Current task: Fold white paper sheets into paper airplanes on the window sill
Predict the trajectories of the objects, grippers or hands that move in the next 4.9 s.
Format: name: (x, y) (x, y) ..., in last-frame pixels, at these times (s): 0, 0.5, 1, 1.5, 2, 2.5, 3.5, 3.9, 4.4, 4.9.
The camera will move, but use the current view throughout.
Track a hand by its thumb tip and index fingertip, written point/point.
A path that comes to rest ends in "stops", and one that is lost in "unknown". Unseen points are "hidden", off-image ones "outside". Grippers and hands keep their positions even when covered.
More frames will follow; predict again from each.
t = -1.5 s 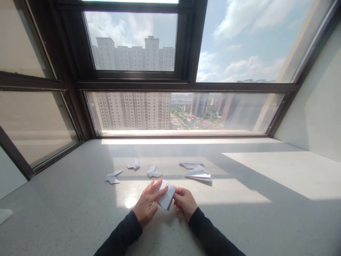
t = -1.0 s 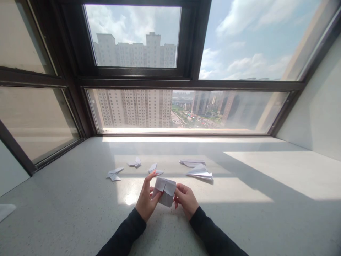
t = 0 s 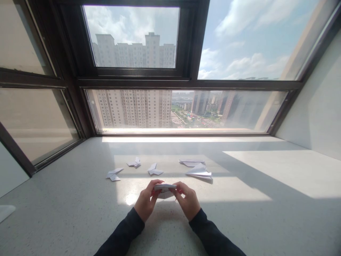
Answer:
square folded white paper: (165, 190) (170, 191) (202, 187) stops
white origami star: (155, 170) (155, 170) (155, 170) (155, 170) (155, 170) (157, 170) (161, 197) (165, 194) (163, 196) (163, 191)
white origami star: (113, 174) (113, 174) (113, 174) (113, 174) (113, 174) (113, 174) (133, 194) (157, 193) hidden hidden
left hand: (160, 193)/(163, 186) (160, 190)/(161, 186) (156, 190)/(160, 184) (157, 191)/(159, 181) (155, 188)/(160, 185) (156, 174)/(155, 170) (138, 190)/(135, 188) (154, 182)/(161, 187) (164, 192)/(164, 183) (158, 185)/(162, 177)
right hand: (172, 189)/(171, 192) (178, 187)/(177, 191) (207, 187)/(209, 189) (208, 187)/(210, 183) (190, 177)/(195, 184) (162, 194)/(167, 202) (161, 196)/(166, 198) (164, 192)/(169, 195) (163, 196)/(169, 199) (163, 193)/(164, 195)

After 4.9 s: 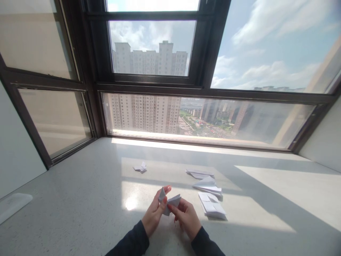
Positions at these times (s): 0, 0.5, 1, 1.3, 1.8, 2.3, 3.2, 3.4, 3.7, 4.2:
white origami star: (141, 168) (146, 179) (152, 192) (164, 196) (168, 195) hidden hidden hidden hidden hidden
left hand: (164, 195)/(168, 186) (146, 176)/(147, 171) (153, 202)/(153, 185) (169, 212)/(168, 186) (172, 207)/(174, 201) (171, 213)/(171, 202) (169, 208)/(170, 198) (169, 204)/(164, 185) (168, 201)/(167, 193) (169, 200)/(167, 196)
right hand: (169, 204)/(169, 206) (166, 208)/(167, 209) (173, 199)/(172, 198) (172, 203)/(169, 199) (176, 199)/(173, 197) (173, 204)/(171, 205) (172, 203)/(174, 202) (172, 205)/(173, 209) (169, 212)/(170, 216) (169, 213)/(171, 217)

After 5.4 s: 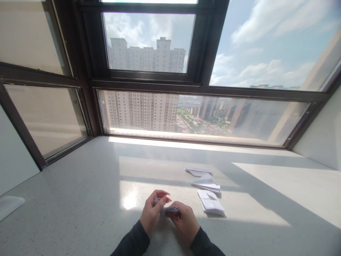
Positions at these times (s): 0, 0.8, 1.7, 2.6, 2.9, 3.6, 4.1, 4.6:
white origami star: (167, 208) (224, 234) (218, 228) (216, 230) (217, 231) (218, 228) stops
left hand: (166, 198)/(167, 196) (170, 207)/(172, 204) (170, 208)/(173, 207) stops
right hand: (168, 212)/(169, 218) (224, 242)/(226, 242) (226, 233)/(231, 218) (212, 214)/(220, 217) (211, 213)/(220, 218) (222, 215)/(228, 223) (222, 217)/(227, 222) (223, 217)/(229, 217)

